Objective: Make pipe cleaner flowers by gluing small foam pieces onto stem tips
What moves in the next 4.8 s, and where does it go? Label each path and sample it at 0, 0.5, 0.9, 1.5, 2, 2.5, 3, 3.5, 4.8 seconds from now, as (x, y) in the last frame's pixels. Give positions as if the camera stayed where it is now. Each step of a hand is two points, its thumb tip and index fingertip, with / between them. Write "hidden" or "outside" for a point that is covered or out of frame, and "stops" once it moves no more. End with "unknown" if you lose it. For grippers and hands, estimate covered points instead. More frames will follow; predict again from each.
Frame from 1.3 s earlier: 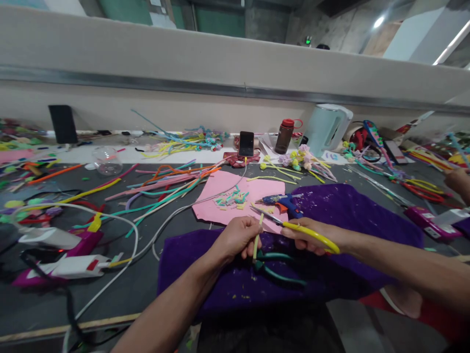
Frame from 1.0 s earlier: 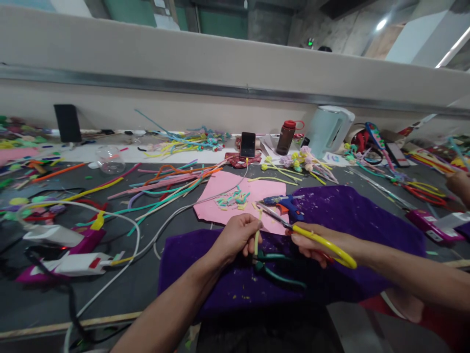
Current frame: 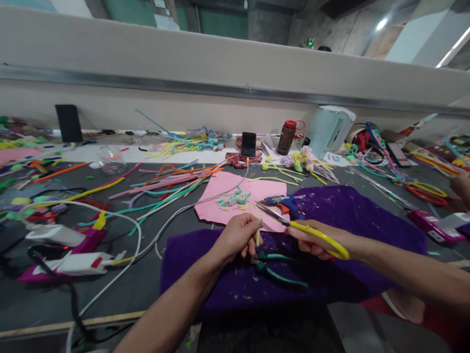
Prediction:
yellow and red handled scissors: (300, 227) (301, 240) (297, 239) (296, 240) (293, 231) (303, 229) (293, 237) (296, 229) (334, 212)
short yellow pipe cleaner: (258, 235) (258, 234) (259, 234) (260, 228) (261, 220) (260, 216) (261, 216) hidden hidden
left hand: (266, 221)/(261, 234) (265, 219)/(261, 226) (266, 222)/(262, 233) (267, 222)/(262, 223) (265, 221)/(260, 231) (264, 217)/(260, 225) (265, 220)/(261, 229) (264, 218)/(261, 229) (254, 211)/(255, 210)
right hand: (290, 232)/(292, 240) (289, 248)/(289, 248) (284, 244)/(290, 247) (288, 250)/(283, 241) (281, 236)/(286, 241) (292, 233)/(295, 240) (282, 241)/(288, 247) (286, 233)/(292, 241) (329, 217)/(335, 203)

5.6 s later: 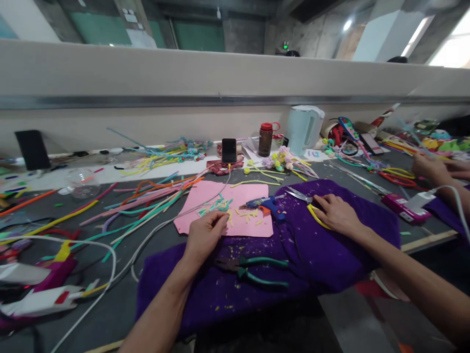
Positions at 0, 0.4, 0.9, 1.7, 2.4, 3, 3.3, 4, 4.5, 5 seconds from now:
yellow and red handled scissors: (311, 204) (293, 200) stops
long yellow pipe cleaner: (255, 181) (255, 181) (255, 181) (255, 181) (255, 181) (246, 185) (244, 179) (253, 253) (234, 257) (235, 258)
left hand: (228, 218)/(230, 219) (226, 216)/(228, 217) (216, 211)/(217, 208) (212, 215)/(215, 213) (213, 212)/(215, 218) (207, 208)/(209, 212) (206, 207)/(208, 214) (216, 216)/(223, 211) (216, 210)/(221, 212) (220, 210)/(225, 213)
right hand: (315, 209)/(315, 198) (314, 207)/(314, 197) (326, 204)/(323, 198) (327, 201)/(329, 202) (265, 179)/(271, 181) (250, 181)/(251, 180) (248, 175)/(250, 174) (228, 230)/(231, 233) (281, 197)/(278, 196) (283, 224)/(278, 212)

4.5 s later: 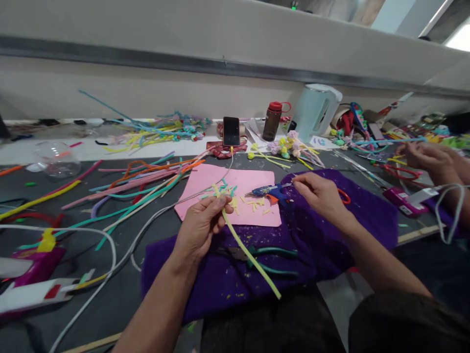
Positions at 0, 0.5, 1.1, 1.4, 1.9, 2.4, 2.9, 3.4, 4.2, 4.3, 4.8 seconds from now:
long yellow pipe cleaner: (244, 247) (243, 248) (242, 248) (242, 250) (241, 278) (240, 258) (225, 256) (249, 238) (250, 280) (231, 276) (192, 231)
left hand: (226, 199)/(230, 201) (230, 199)/(234, 202) (231, 201)/(234, 203) (234, 202)/(236, 205) (244, 214)/(247, 220) (251, 218)/(252, 224) (252, 221)/(247, 231) (254, 229)/(255, 234) (260, 232)/(267, 244) (236, 213)/(245, 218) (185, 188)/(193, 187)
right hand: (295, 187)/(291, 185) (291, 214)/(287, 201) (290, 215)/(285, 201) (289, 216)/(286, 200) (250, 202)/(244, 204) (252, 208)/(246, 207) (253, 205)/(254, 208) (268, 183)/(267, 186) (258, 218)/(258, 221) (256, 207)/(254, 212) (224, 191)/(223, 193)

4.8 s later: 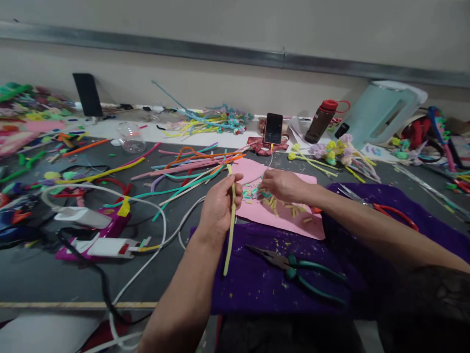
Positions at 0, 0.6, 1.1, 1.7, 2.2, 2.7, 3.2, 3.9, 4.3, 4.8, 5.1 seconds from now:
long yellow pipe cleaner: (233, 221) (235, 220) (237, 223) (241, 235) (258, 253) (266, 257) (265, 255) (272, 251) (271, 255) (274, 253) (276, 259)
small yellow pipe cleaner snippet: hidden hidden hidden hidden (283, 202) (285, 209) (285, 207) (286, 207) (286, 212) (286, 210) (286, 206)
left hand: (237, 177)/(242, 177) (243, 177)/(248, 179) (246, 178)/(250, 180) (260, 187)/(263, 189) (284, 205)/(279, 210) (288, 208)/(282, 212) (285, 203)/(280, 211) (284, 202)/(278, 209) (283, 204)/(279, 213) (286, 205)/(281, 215) (288, 209)/(283, 218)
right hand: (266, 187)/(263, 189) (263, 172)/(257, 172) (260, 180)/(260, 180) (281, 185)/(277, 183) (286, 205)/(281, 198) (290, 209)/(285, 208) (288, 203)/(285, 200) (292, 203)/(285, 205) (288, 207)/(284, 205) (291, 209)/(287, 208) (295, 214)/(290, 212)

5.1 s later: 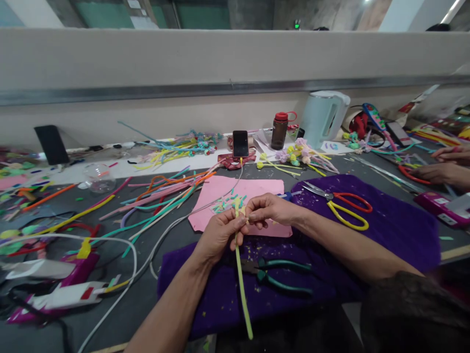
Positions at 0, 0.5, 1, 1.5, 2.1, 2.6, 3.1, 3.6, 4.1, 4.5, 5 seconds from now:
long yellow pipe cleaner: (239, 268) (241, 262) (228, 259) (223, 259) (223, 260) (224, 262) (224, 260) (224, 262) (223, 261) (223, 255) (223, 257)
left hand: (246, 218)/(245, 227) (240, 212)/(246, 220) (242, 215)/(241, 220) (244, 214)/(242, 221) (246, 220)/(241, 226) (248, 223)/(243, 226) (246, 219)/(242, 224) (244, 220)/(240, 226) (245, 219)/(242, 229) (241, 215)/(237, 223) (243, 215)/(238, 224)
right hand: (251, 221)/(249, 220) (248, 211)/(249, 215) (248, 216)/(249, 217) (246, 216)/(246, 218) (248, 222)/(248, 223) (248, 223)/(250, 226) (246, 218)/(247, 220) (245, 220)/(246, 220) (246, 223)/(246, 224) (296, 173)/(294, 175) (289, 208)/(295, 208)

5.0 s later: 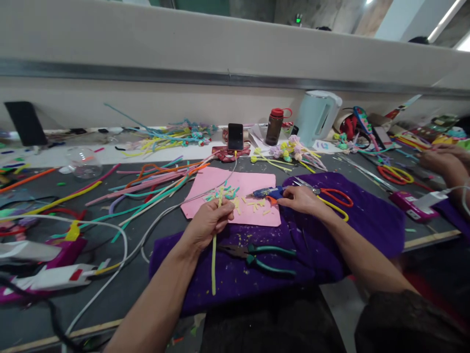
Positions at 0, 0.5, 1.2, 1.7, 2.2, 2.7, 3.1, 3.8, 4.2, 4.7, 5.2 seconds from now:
long yellow pipe cleaner: (214, 242) (211, 239) (211, 245) (210, 245) (212, 247) (209, 240) (209, 238) (208, 246) (213, 248) (212, 251) (210, 254)
blue hot glue gun: (272, 194) (272, 195) (275, 193) (288, 184) (275, 179) (249, 168) (258, 166) (262, 170) (267, 179) (266, 188) (263, 190)
left hand: (235, 205)/(230, 213) (230, 201)/(225, 209) (236, 213)/(234, 218) (236, 213)/(234, 218) (240, 214)/(237, 220) (237, 205)/(234, 213) (238, 206)/(234, 213) (238, 209)/(235, 213) (240, 209)/(236, 216) (237, 211)/(234, 216) (235, 213)/(233, 217)
right hand: (278, 200)/(284, 202) (279, 204)/(284, 200) (285, 196)/(285, 193) (296, 184)/(295, 183) (287, 192)/(285, 187) (261, 194)/(256, 175) (272, 191)/(266, 176) (275, 197)/(271, 181) (277, 202)/(268, 183) (277, 205)/(265, 193) (274, 207)/(265, 199)

